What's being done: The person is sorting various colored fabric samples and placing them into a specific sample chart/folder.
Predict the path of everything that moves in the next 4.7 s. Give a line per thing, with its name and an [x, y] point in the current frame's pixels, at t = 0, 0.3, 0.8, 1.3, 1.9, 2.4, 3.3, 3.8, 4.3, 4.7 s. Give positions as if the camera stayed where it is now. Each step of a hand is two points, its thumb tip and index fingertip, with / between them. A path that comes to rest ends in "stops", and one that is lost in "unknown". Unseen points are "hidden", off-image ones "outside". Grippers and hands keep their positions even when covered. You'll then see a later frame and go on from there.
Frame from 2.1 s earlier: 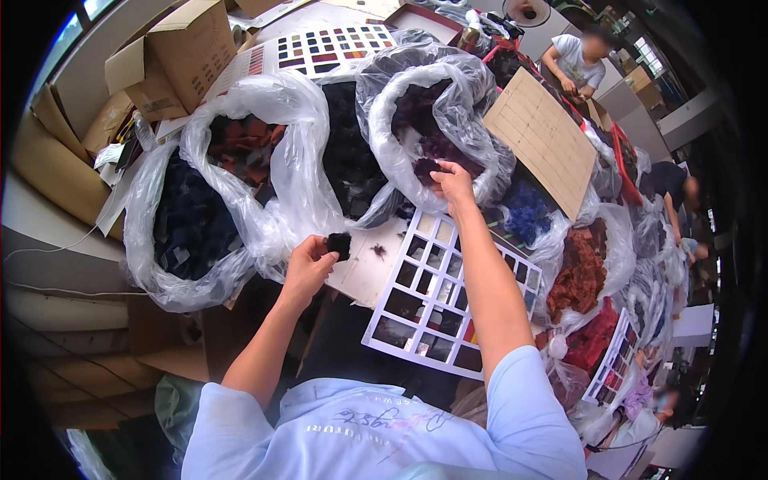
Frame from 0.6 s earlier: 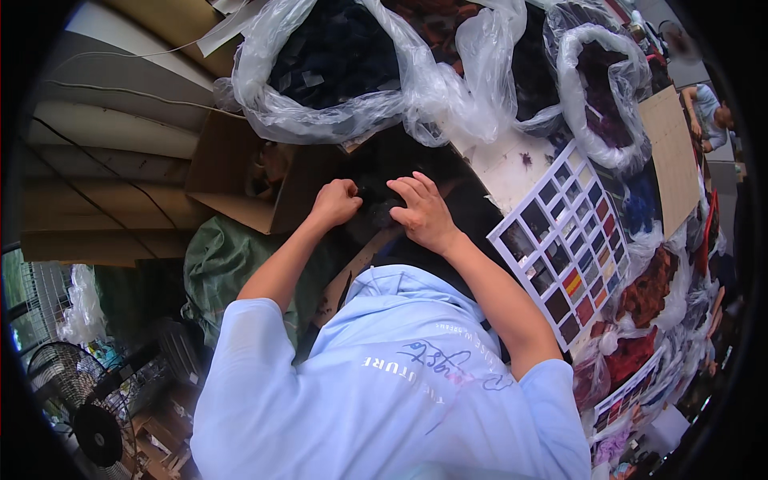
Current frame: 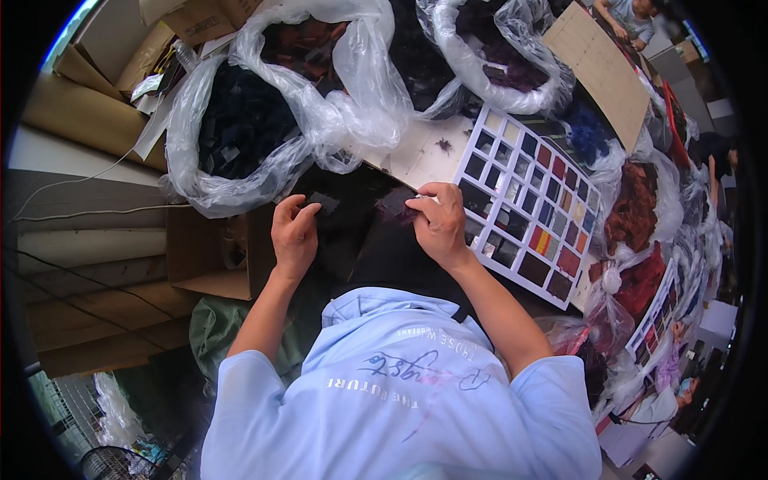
black fabric swatch: [322, 204] [410, 175] [517, 162] stops
purple fabric swatch: [395, 205] [530, 194] [530, 175] [528, 172] [533, 175] stops
blue fabric swatch: hidden hidden hidden hidden hidden hidden [523, 141] [484, 147] [396, 157] [313, 214]
rust orange fabric swatch: hidden hidden hidden hidden hidden hidden hidden [635, 208] [425, 161] [328, 205]
left hand: [309, 216]/[317, 205] [386, 182]/[391, 173] [498, 160]/[498, 146] [497, 161]/[498, 147] [497, 163]/[499, 156] [558, 117]/[560, 115] [519, 142]/[517, 134] [480, 149]/[478, 142] [389, 162]/[386, 158] [302, 219]/[300, 216]
right hand: [420, 210]/[415, 205] [520, 204]/[525, 201] [523, 177]/[525, 180] [524, 179]/[531, 171] [519, 176]/[517, 178] [589, 221]/[589, 217] [616, 209]/[617, 203] [631, 203]/[632, 207] [416, 169]/[419, 172] [338, 212]/[347, 210]

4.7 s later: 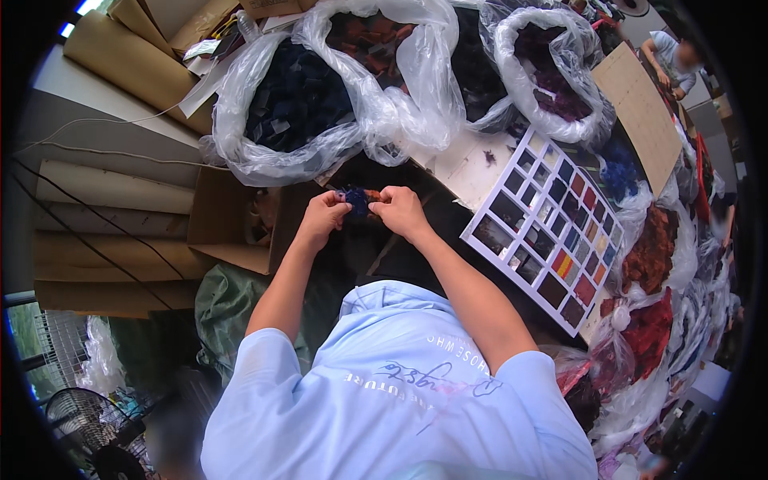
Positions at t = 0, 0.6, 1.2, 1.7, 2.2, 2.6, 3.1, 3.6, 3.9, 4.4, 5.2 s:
blue fabric swatch: [355, 200] [425, 180] [509, 182] [478, 185] [444, 172] [420, 196] [379, 214] [383, 212] [388, 216] [451, 211] [542, 211]
rust orange fabric swatch: [373, 194] [549, 211] [563, 226] [554, 225] [557, 226] stops
left hand: [344, 203]/[342, 200] [409, 185]/[415, 179] [500, 181]/[503, 175] [470, 183]/[471, 179] [433, 171]/[431, 170] [408, 209]/[413, 204] [367, 234]/[367, 213] [342, 236]/[348, 211] [347, 224]/[350, 217] [441, 199]/[443, 195] [530, 200]/[538, 197]
right hand: [380, 203]/[389, 203] [545, 224]/[553, 224] [561, 237]/[562, 237] [554, 237]/[550, 233] [542, 230]/[542, 225] [418, 200]/[413, 211] [388, 208]/[388, 216] [390, 209]/[394, 213] [398, 214]/[402, 215] [466, 232]/[467, 230] [534, 234]/[539, 224]

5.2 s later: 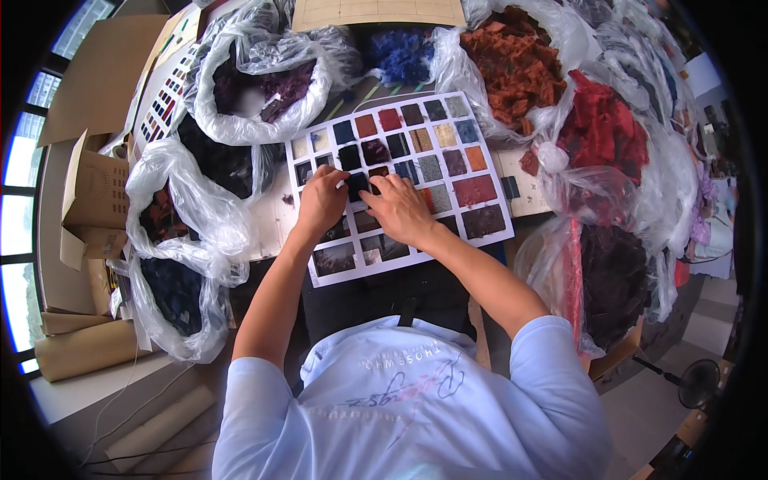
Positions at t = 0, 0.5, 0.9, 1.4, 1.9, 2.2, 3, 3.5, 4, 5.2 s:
red fabric swatch: hidden hidden hidden hidden [557, 232] [577, 234] [532, 252] [538, 253] [538, 287] [307, 296]
dark brown fabric swatch: hidden hidden hidden hidden hidden hidden hidden [547, 258] [554, 295] [389, 210]
left hand: [344, 186]/[349, 174] [342, 192]/[358, 181] [345, 198]/[346, 186] [383, 206]/[381, 197] [495, 207]/[509, 194] [466, 201]/[470, 190] [382, 206]/[378, 200] [516, 253]/[510, 250] [524, 278]/[517, 275] [323, 288]/[323, 290]
right hand: [372, 208]/[368, 196] [364, 205]/[367, 202] [522, 155]/[524, 153] [592, 144]/[597, 151] [512, 226]/[521, 220] [595, 253]/[601, 255] [617, 255]/[615, 259] [548, 257]/[551, 259] [541, 294]/[540, 299] [411, 211]/[419, 206]

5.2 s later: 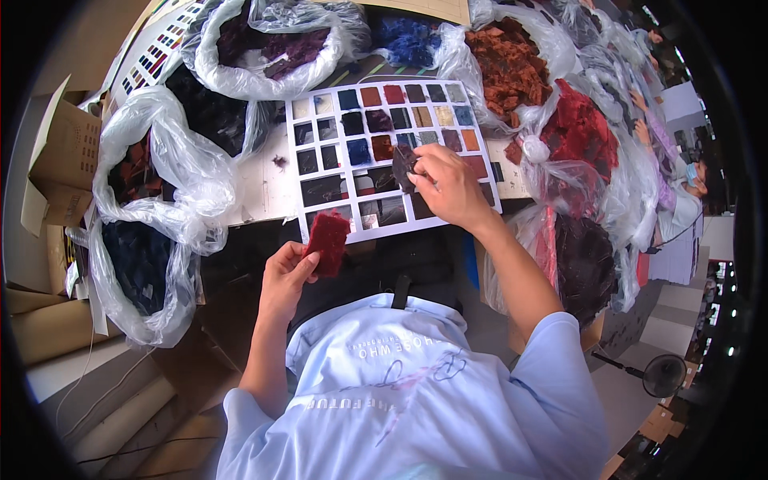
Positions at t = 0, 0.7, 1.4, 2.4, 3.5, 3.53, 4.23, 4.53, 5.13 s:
white fabric sample chart: [390, 156] [390, 156] [390, 156] [390, 156] [576, 162] [587, 162] [613, 168] stops
red fabric swatch: [328, 241] [359, 178] [393, 170] [650, 198] [650, 198] [650, 198] hidden hidden hidden
dark brown fabric swatch: [404, 168] [370, 210] [388, 200] [656, 228] [656, 228] [656, 228] hidden hidden hidden
left hand: [318, 253]/[316, 255] [348, 186]/[348, 178] [367, 177]/[373, 168] [359, 207]/[351, 177] [375, 241]/[369, 244] [379, 240]/[372, 242] [247, 240]/[248, 241] [151, 268]/[143, 274] [133, 251]/[130, 257]
right hand: [418, 176]/[427, 172] [382, 232]/[383, 230] [394, 222]/[384, 211] [396, 211]/[396, 182] [604, 223]/[608, 207] [617, 222]/[621, 207] [526, 213]/[521, 211] [478, 186]/[472, 185] [446, 179]/[441, 180]

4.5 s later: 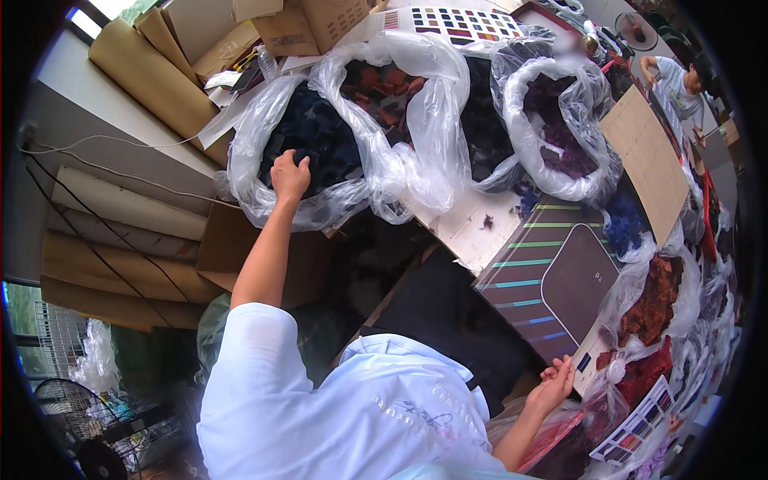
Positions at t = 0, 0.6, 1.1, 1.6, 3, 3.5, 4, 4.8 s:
navy and rust fabric swatches: hidden hidden hidden [471, 253] [540, 290] [539, 288] [491, 262] [397, 284]
black fabric swatch: hidden hidden hidden hidden [514, 133] [515, 157] [387, 249] [358, 255]
purple fabric swatch: hidden hidden hidden hidden hidden [532, 147] [399, 224] [375, 259]
left hand: [309, 159]/[295, 153] [311, 131]/[302, 131] [378, 106]/[375, 102] [472, 260]/[470, 260] [516, 140]/[518, 128] [528, 159]/[523, 147] [402, 239]/[408, 228] [377, 276]/[390, 260]
right hand: [571, 361]/[568, 356] [562, 339]/[557, 335] [551, 329]/[544, 325] [471, 264]/[482, 244] [536, 286]/[537, 292] [535, 283]/[535, 291] [494, 263]/[503, 239] [387, 266]/[384, 270]

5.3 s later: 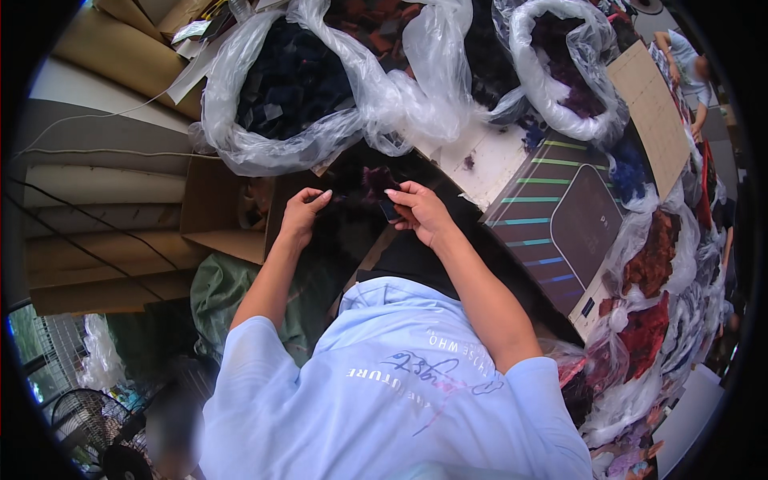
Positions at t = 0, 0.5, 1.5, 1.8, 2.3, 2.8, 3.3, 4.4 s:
navy and rust fabric swatches: [390, 210] [381, 221] hidden hidden hidden hidden hidden [577, 249]
black fabric swatch: [337, 198] [324, 198] [341, 204] [347, 201] [336, 200] [329, 198] [335, 186] [534, 207]
purple fabric swatch: [378, 184] [366, 199] [355, 222] [356, 224] [371, 216] [353, 227] [371, 203] hidden
left hand: [329, 191]/[325, 193] [334, 194]/[324, 187] [342, 204]/[332, 207] [343, 209]/[336, 212] [327, 203]/[327, 190] [333, 197]/[328, 196] [329, 191]/[328, 190] [535, 204]/[528, 204]
right hand: [389, 191]/[394, 195] [375, 203]/[381, 208] [380, 226]/[375, 222] [380, 229]/[375, 224] [397, 223]/[393, 219] [380, 234]/[379, 232] [394, 209]/[395, 205] [575, 246]/[586, 247]

